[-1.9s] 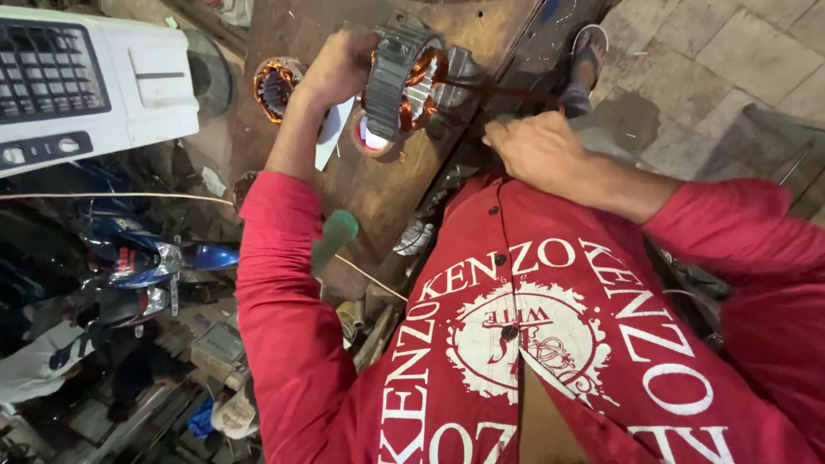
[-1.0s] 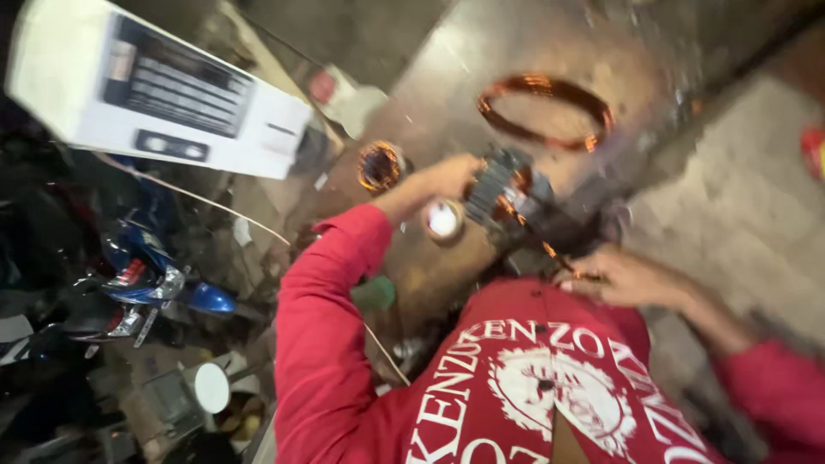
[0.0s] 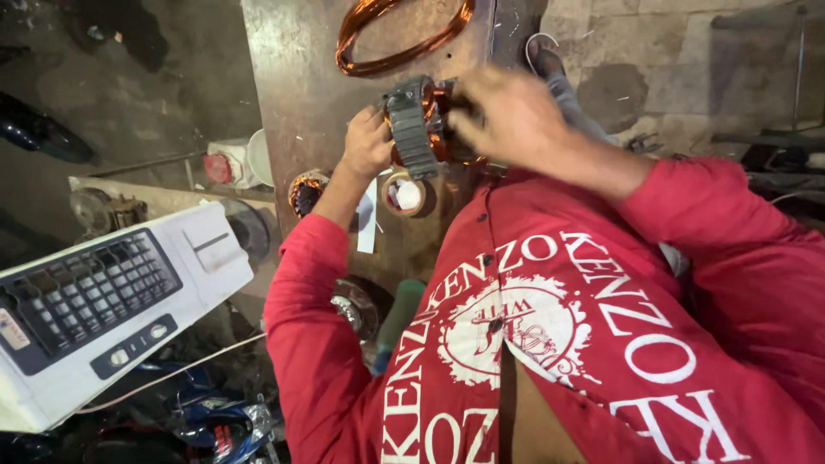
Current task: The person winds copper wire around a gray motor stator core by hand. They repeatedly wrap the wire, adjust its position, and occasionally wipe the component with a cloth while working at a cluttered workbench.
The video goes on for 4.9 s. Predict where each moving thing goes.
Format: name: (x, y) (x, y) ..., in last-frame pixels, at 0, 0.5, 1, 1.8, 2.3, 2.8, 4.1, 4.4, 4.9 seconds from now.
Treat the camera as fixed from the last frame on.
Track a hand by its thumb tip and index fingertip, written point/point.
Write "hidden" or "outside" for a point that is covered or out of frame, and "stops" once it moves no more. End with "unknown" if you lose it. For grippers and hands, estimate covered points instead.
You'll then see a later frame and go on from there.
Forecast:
copper wire winding bundle: (451, 129) (448, 140) (441, 140) (447, 154) (449, 156) (436, 154) (471, 136) (462, 137) (450, 143)
left hand: (401, 143)/(409, 129) (372, 128)/(374, 117) (393, 135)/(393, 114) (381, 132)/(377, 107) (390, 166)/(389, 152) (405, 166)/(408, 152) (403, 205)/(403, 159) (418, 194)/(387, 142) (445, 194)/(438, 177)
right hand: (454, 120)/(461, 92) (458, 118)/(450, 105) (458, 119)/(465, 107) (466, 131)/(449, 111) (468, 188)/(461, 127) (465, 165)/(454, 160) (473, 161)/(468, 151) (479, 158)/(472, 148) (476, 94)/(454, 71)

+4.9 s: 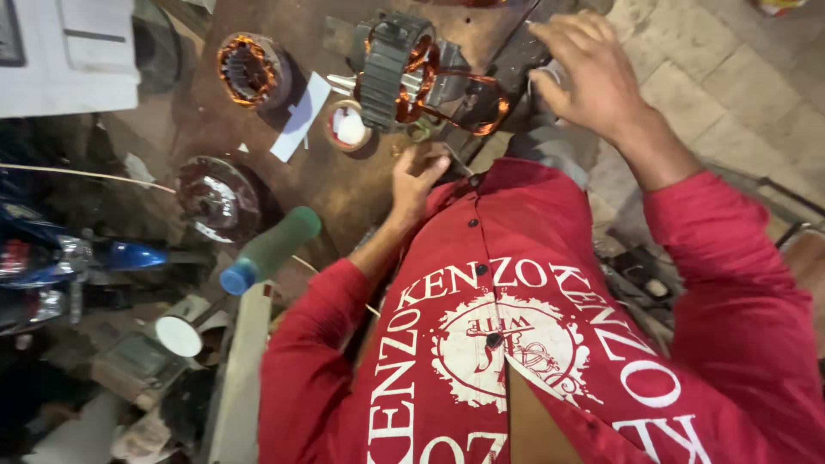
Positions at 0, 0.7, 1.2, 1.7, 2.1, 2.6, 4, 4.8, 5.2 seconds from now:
copper wire winding bundle: (470, 103) (400, 110) (390, 107) (387, 81) (382, 67) (382, 50) (371, 61) stops
left hand: (443, 155)/(435, 130) (449, 145)/(449, 143) (384, 146)/(368, 117) (325, 52)/(331, 42) (357, 56)/(357, 37) (355, 48)/(361, 47) (354, 58)/(351, 15) (363, 56)/(347, 1) (356, 63)/(356, 17)
right hand: (541, 75)/(537, 35) (439, 140)/(397, 148) (405, 133)/(410, 112) (387, 110)/(399, 72) (388, 68)/(396, 32) (398, 69)/(401, 56) (382, 60)/(383, 46) (387, 70)/(390, 55) (393, 55)/(401, 38)

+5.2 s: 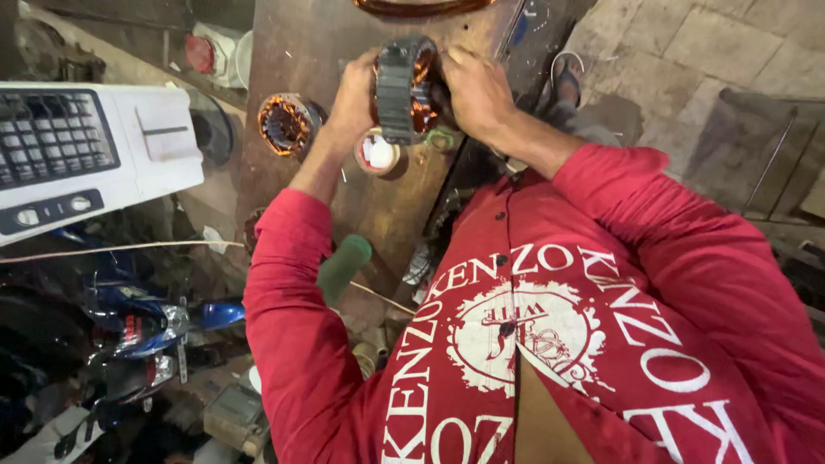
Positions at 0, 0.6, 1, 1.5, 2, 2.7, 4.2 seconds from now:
copper wire winding bundle: (423, 93) (431, 89) (430, 88) (426, 97) (397, 130) stops
small white insulation paper piece: hidden hidden hidden hidden hidden (384, 140) (429, 101)
left hand: (409, 96)/(405, 56) (406, 98)/(400, 74) (404, 98)/(399, 72) (396, 83)/(390, 47) unknown
right hand: (441, 82)/(447, 66) (441, 81)/(442, 68) (441, 83)/(444, 72) (446, 89)/(452, 78) (481, 45)/(493, 32) (483, 106)/(486, 101) (445, 102)/(447, 98)

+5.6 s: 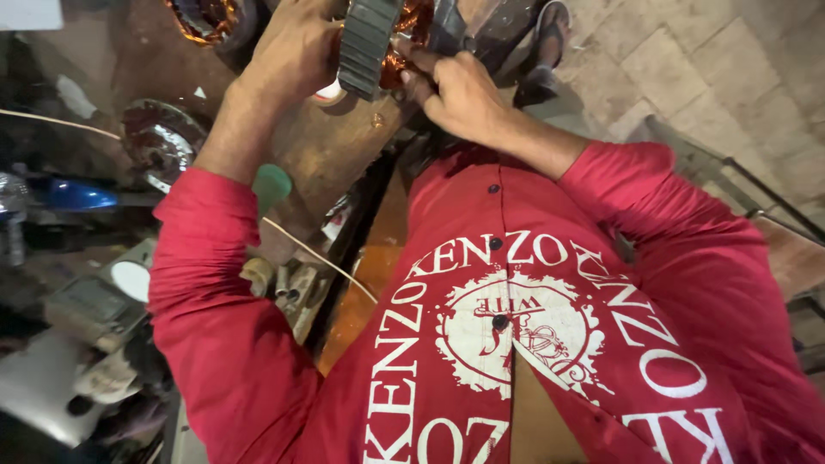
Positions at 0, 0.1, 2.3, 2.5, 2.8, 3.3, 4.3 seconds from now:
right hand: (412, 74)/(399, 40) (410, 80)/(398, 50) (412, 88)/(408, 74) (406, 91)/(408, 75) (399, 83)/(405, 73) (401, 73)/(396, 71) (423, 84)/(417, 70)

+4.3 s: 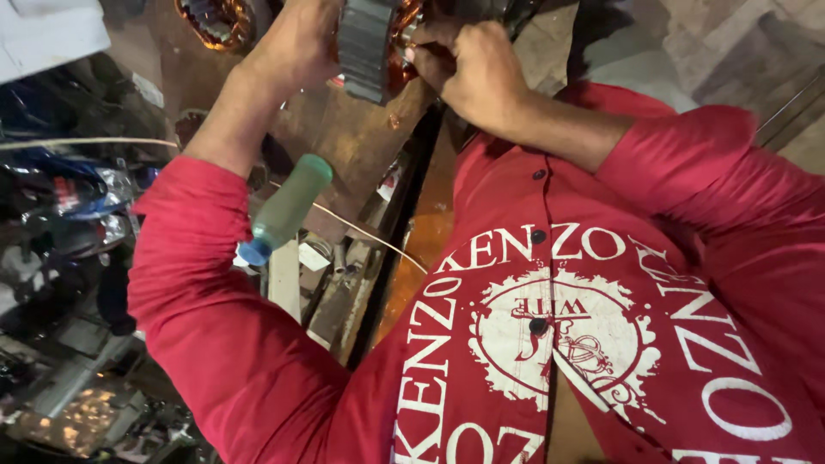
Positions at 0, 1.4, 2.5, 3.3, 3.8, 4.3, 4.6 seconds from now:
left hand: (359, 45)/(366, 11) (370, 60)/(375, 21) (392, 93)/(387, 65) (383, 76)/(368, 40) (359, 40)/(343, 29) (370, 34)/(352, 16) (343, 33)/(333, 38)
right hand: (420, 55)/(413, 40) (422, 61)/(423, 45) (422, 59)/(420, 36) (435, 100)/(416, 63) (508, 44)/(500, 35) (512, 53)/(503, 44) (501, 57)/(491, 45)

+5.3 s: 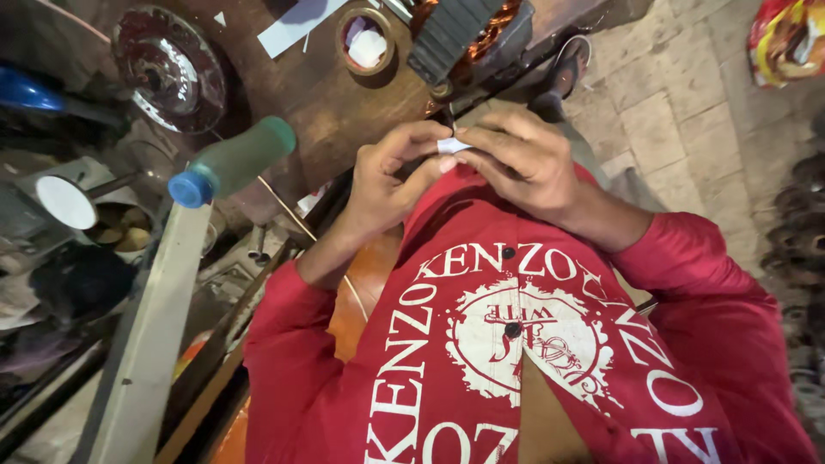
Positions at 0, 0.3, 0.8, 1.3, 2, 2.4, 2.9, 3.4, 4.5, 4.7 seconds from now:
small white insulation paper piece: (452, 146) (460, 140) (430, 68) (438, 66) (430, 62) (416, 55) (417, 67) hidden hidden hidden
left hand: (445, 158)/(442, 132) (409, 132)/(408, 123) (397, 113)/(404, 60) (397, 114)/(404, 50) (405, 88)/(389, 19) (381, 28)/(381, 11) (375, 49)/(394, 22) (390, 44)/(395, 62) (472, 156)/(477, 148) (465, 154)/(470, 146)
right hand: (462, 158)/(463, 131) (479, 136)/(480, 125) (443, 89)/(439, 70) (456, 82)/(451, 67) (454, 92)/(441, 67) (448, 97)/(426, 63) (439, 87)/(438, 74) (445, 85)/(469, 11) (499, 102)/(514, 97) (497, 98)/(510, 92)

